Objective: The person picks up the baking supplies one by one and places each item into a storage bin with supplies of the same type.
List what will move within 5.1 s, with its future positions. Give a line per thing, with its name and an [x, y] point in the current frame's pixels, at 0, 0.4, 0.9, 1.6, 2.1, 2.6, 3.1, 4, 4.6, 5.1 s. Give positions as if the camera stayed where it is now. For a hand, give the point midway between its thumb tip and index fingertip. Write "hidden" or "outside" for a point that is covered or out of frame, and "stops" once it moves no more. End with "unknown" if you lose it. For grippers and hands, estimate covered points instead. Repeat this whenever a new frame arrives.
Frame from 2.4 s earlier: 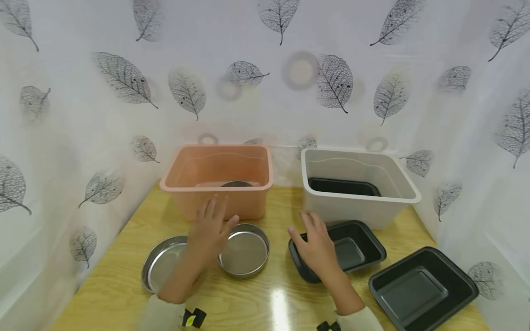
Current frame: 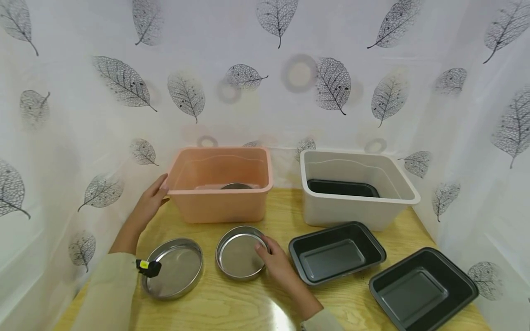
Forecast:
round metal sieve: [242, 253] [241, 252] [239, 253] [232, 225] [233, 192] [230, 173] [229, 165] [222, 172] [221, 178] [224, 184]
right hand: [258, 241] [259, 241] [260, 242] [255, 213] [256, 182] [251, 163] [248, 156] [237, 160] [232, 167] [233, 172]

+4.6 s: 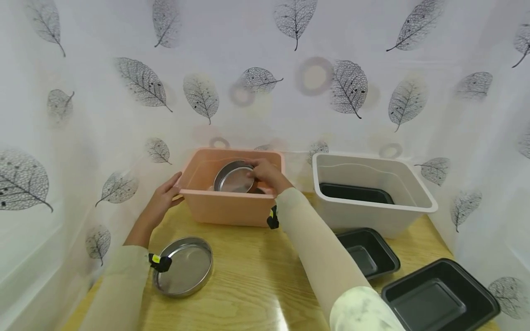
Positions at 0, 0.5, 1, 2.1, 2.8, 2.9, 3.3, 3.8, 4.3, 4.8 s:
round metal sieve: [236, 179] [238, 185] [245, 190] stops
right hand: [244, 168] [245, 173] [243, 166] [227, 174] [215, 219] [213, 225] [206, 242] [202, 251] [200, 256] [203, 252]

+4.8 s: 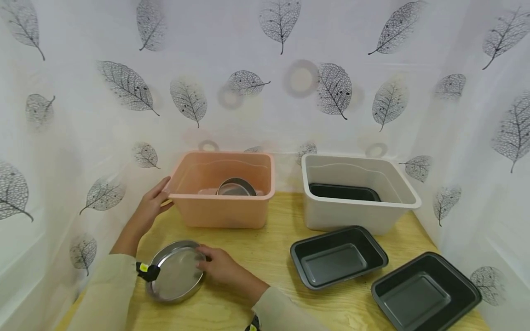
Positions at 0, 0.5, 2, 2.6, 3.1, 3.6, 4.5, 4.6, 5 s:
round metal sieve: [176, 271] [185, 267] [207, 226] [218, 196] [231, 178] [237, 171] [236, 179] [237, 180] [239, 185]
right hand: [193, 256] [203, 251] [228, 212] [239, 186] [250, 169] [253, 162] [247, 166] [247, 168] [244, 172]

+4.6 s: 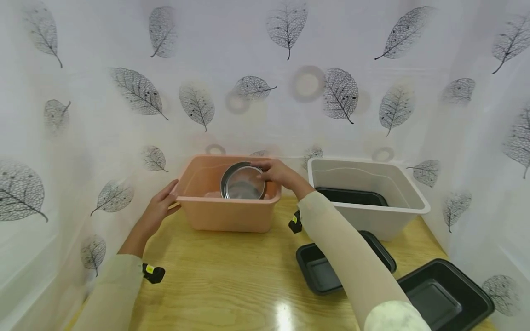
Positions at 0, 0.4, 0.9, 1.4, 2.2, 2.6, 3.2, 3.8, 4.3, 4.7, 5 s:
round metal sieve: [243, 183] [246, 188] [252, 191] stops
left hand: [175, 185] [175, 185] [175, 185] [175, 185] [174, 186] [167, 189] [171, 201] [228, 223] [260, 240] [278, 248] [293, 250]
right hand: [253, 171] [251, 175] [256, 169] [271, 165] [294, 168] [313, 171] [352, 175] [397, 181] [430, 191] [428, 201] [424, 202]

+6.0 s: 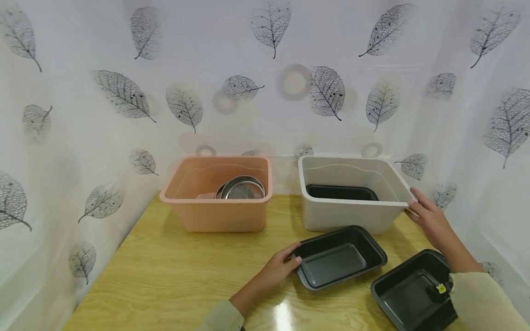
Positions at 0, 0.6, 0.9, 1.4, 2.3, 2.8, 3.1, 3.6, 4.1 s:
dark rectangular loaf pan: [339, 257] [338, 258] [334, 256] [334, 248] [338, 214] [341, 186] [346, 177] stops
left hand: [302, 250] [298, 251] [294, 249] [291, 240] [290, 204] [296, 178] [304, 168] [313, 162] [319, 165]

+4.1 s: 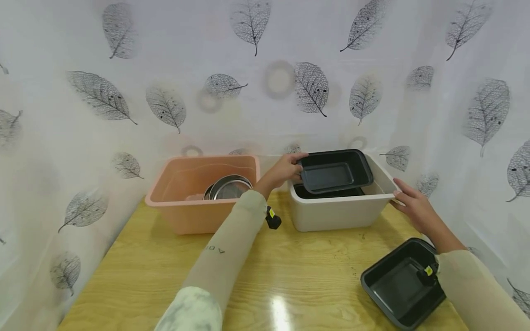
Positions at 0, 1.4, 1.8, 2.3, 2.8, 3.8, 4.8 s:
dark rectangular loaf pan: [335, 172] [329, 191] stops
left hand: [306, 161] [309, 164] [310, 164] [316, 175] [325, 209] [364, 274] [375, 276]

